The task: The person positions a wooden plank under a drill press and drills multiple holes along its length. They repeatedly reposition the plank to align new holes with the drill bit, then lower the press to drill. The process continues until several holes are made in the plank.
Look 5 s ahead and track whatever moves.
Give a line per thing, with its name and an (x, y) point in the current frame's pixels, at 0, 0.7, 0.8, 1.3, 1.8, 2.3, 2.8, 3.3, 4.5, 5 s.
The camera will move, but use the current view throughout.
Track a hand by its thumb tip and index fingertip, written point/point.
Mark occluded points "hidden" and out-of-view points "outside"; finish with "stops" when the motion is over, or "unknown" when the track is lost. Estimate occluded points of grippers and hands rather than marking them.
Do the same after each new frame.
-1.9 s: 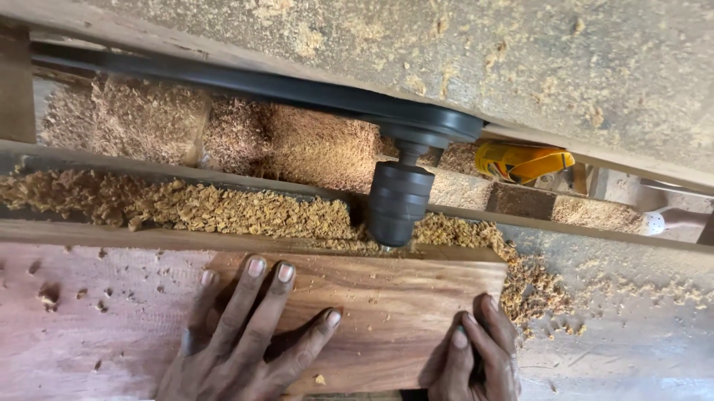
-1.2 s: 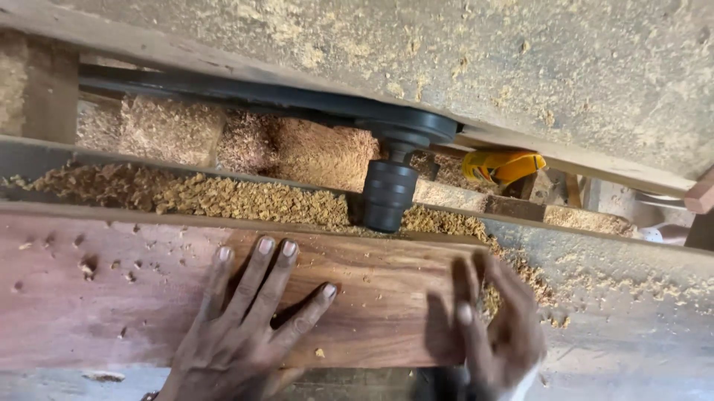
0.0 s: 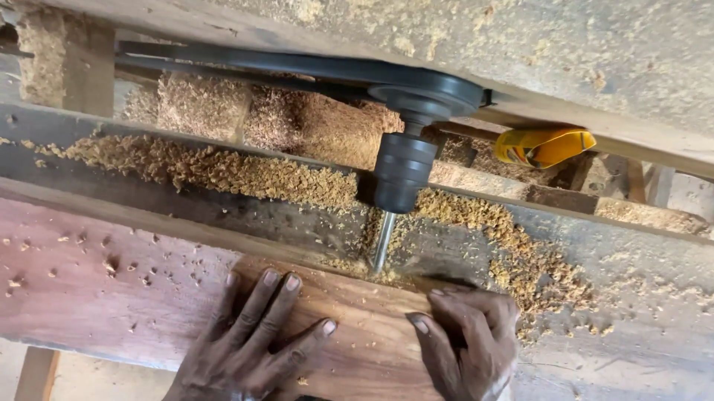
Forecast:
long reddish wooden plank: (229, 303) (240, 299) (238, 299) (254, 294) (239, 280) (231, 284) (222, 286) (215, 304) (200, 304) (193, 302)
left hand: (305, 367)/(323, 317) (308, 353)/(330, 317) (309, 353)/(332, 314) (309, 349)/(331, 304) (313, 349)/(338, 289) (318, 351)/(340, 282) (315, 350)/(335, 278) (296, 359)/(325, 303) (283, 361)/(315, 318) (288, 365)/(316, 317)
right hand: (413, 315)/(436, 297) (416, 317)/(439, 302) (419, 313)/(442, 299) (427, 291)/(450, 280) (444, 265)/(459, 258) (464, 254)/(474, 244) (438, 248)/(461, 234) (424, 279)/(442, 282) (419, 294)/(426, 287) (425, 284)/(440, 283)

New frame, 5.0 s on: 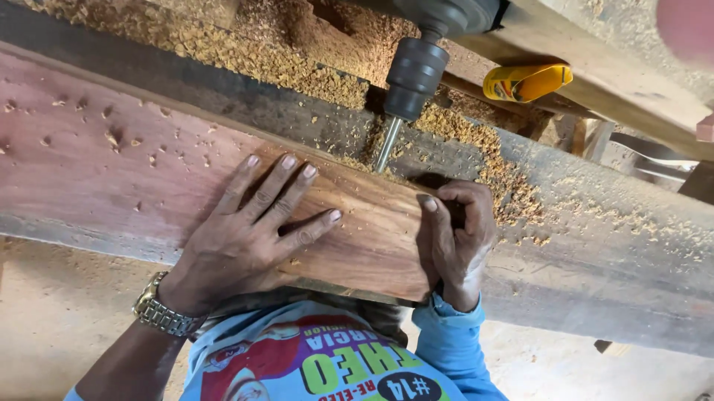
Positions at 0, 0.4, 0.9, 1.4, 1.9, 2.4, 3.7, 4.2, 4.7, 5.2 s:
long reddish wooden plank: (218, 192) (210, 181) (169, 178) (188, 177) (194, 179) (192, 185) (204, 227) (242, 215) (273, 217) (268, 219)
left hand: (304, 260)/(339, 212) (303, 257)/(340, 211) (303, 275)/(337, 211) (300, 281)/(339, 210) (298, 273)/(339, 210) (297, 276)/(337, 214) (411, 390)/(431, 347) (258, 183)/(237, 156) (245, 193)/(225, 163) (367, 246)/(377, 236)
right hand: (430, 197)/(444, 196) (434, 194)/(447, 196) (438, 188)/(449, 191) (451, 175)/(461, 179) (457, 165)/(468, 172) (427, 183)/(448, 183) (491, 264)/(483, 247) (438, 259)/(466, 231) (421, 251)/(448, 233) (427, 260)/(450, 242)

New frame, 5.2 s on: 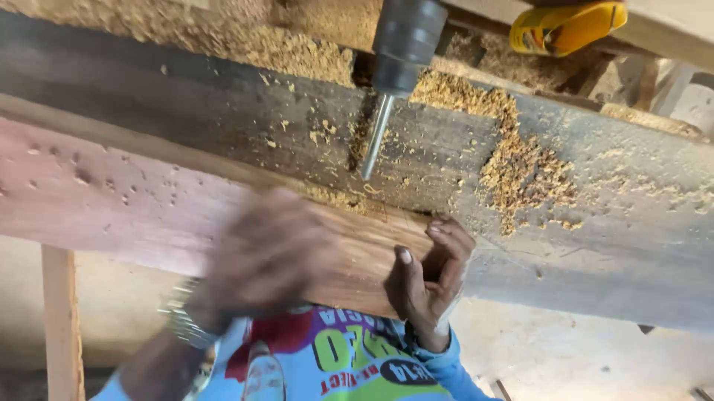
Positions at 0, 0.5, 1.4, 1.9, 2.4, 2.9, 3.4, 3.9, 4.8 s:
long reddish wooden plank: (218, 221) (215, 224) (221, 210) (216, 207) (229, 212) (228, 208) (219, 208) (211, 212) (217, 218)
left hand: (321, 250)/(331, 239) (142, 179)/(122, 158) (140, 202)/(87, 154) (200, 241)/(169, 188) (238, 283)/(240, 224) (243, 276)/(244, 219) (240, 270)/(243, 216) (237, 261)/(242, 217) (236, 271)/(238, 221)
right hand: (407, 250)/(433, 231) (404, 252)/(433, 223) (384, 233)/(403, 215) (394, 228)/(408, 214) (394, 221)/(404, 206) (393, 223)/(402, 208) (393, 221)/(401, 210) (393, 285)/(426, 249) (412, 270)/(405, 265)

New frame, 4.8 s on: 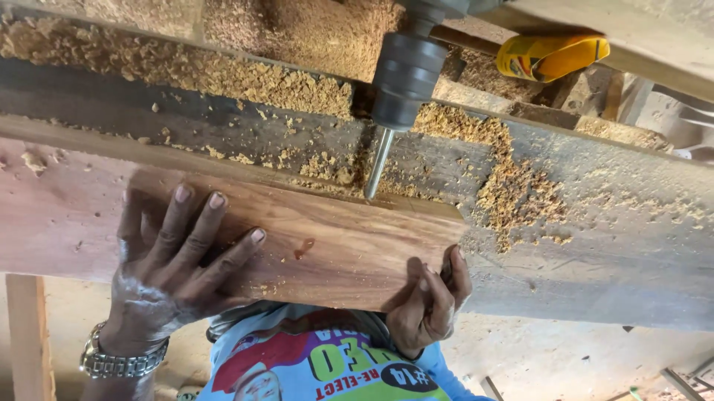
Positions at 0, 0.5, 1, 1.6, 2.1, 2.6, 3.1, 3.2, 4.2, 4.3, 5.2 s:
long reddish wooden plank: (234, 228) (226, 223) (225, 221) (226, 222) (226, 218) (229, 213) (228, 212) (227, 211) (225, 202) (225, 201) (229, 194)
left hand: (255, 283)/(258, 230) (254, 290)/(258, 228) (249, 265)/(256, 225) (255, 287)/(257, 221) (254, 278)/(255, 219) (257, 277)/(256, 214) (256, 279)/(253, 207) (256, 281)/(253, 206) (260, 275)/(254, 201) (261, 273)/(253, 199) (260, 268)/(254, 194)
right hand: (429, 276)/(425, 270) (419, 269)/(418, 271) (424, 267)/(419, 267) (428, 264)/(424, 265) (432, 264)/(425, 262) (434, 260)/(426, 256) (436, 257)/(427, 249) (434, 254)/(427, 247) (439, 247)/(432, 240) (440, 246)/(432, 239) (446, 238)/(436, 230)

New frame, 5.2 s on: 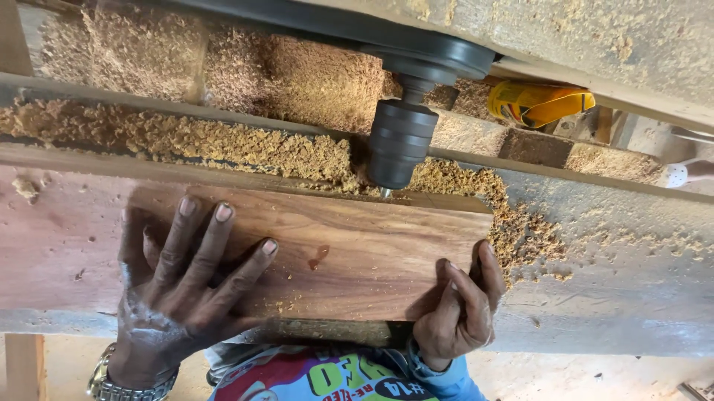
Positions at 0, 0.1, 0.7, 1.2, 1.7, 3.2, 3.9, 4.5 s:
long reddish wooden plank: (245, 243) (246, 242) (245, 240) (238, 242) (217, 261) (237, 257) (239, 263) (231, 253)
left hand: (277, 316)/(271, 243) (278, 315)/(271, 243) (278, 314)/(270, 239) (280, 312)/(270, 240) (279, 326)/(270, 246) (284, 306)/(305, 271) (290, 289)/(321, 279) (295, 314)/(320, 276)
right hand: (459, 275)/(450, 269) (459, 274)/(450, 268) (462, 271)/(455, 264) (467, 267)/(461, 260) (449, 231)/(461, 209) (410, 259)/(424, 249) (403, 264)/(421, 250) (396, 248)/(415, 239)

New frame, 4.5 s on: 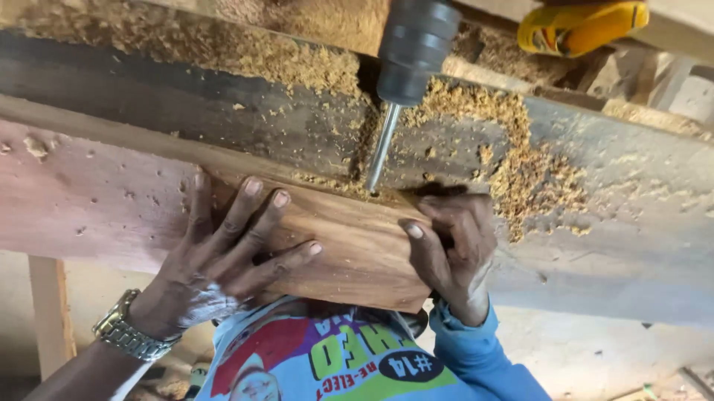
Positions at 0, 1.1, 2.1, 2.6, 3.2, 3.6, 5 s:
long reddish wooden plank: (223, 214) (224, 204) (220, 209) (233, 207) (240, 192) (239, 188) (210, 213)
left hand: (290, 281)/(318, 245) (292, 269)/(320, 237) (300, 283)/(318, 228) (299, 281)/(319, 223) (289, 248)/(323, 210) (274, 228)/(326, 204) (274, 251)/(320, 228)
right hand: (402, 221)/(424, 213) (411, 202)/(428, 201) (418, 198)/(442, 192) (435, 283)/(448, 250) (454, 244)/(454, 235) (459, 239)/(456, 226) (418, 205)/(434, 196)

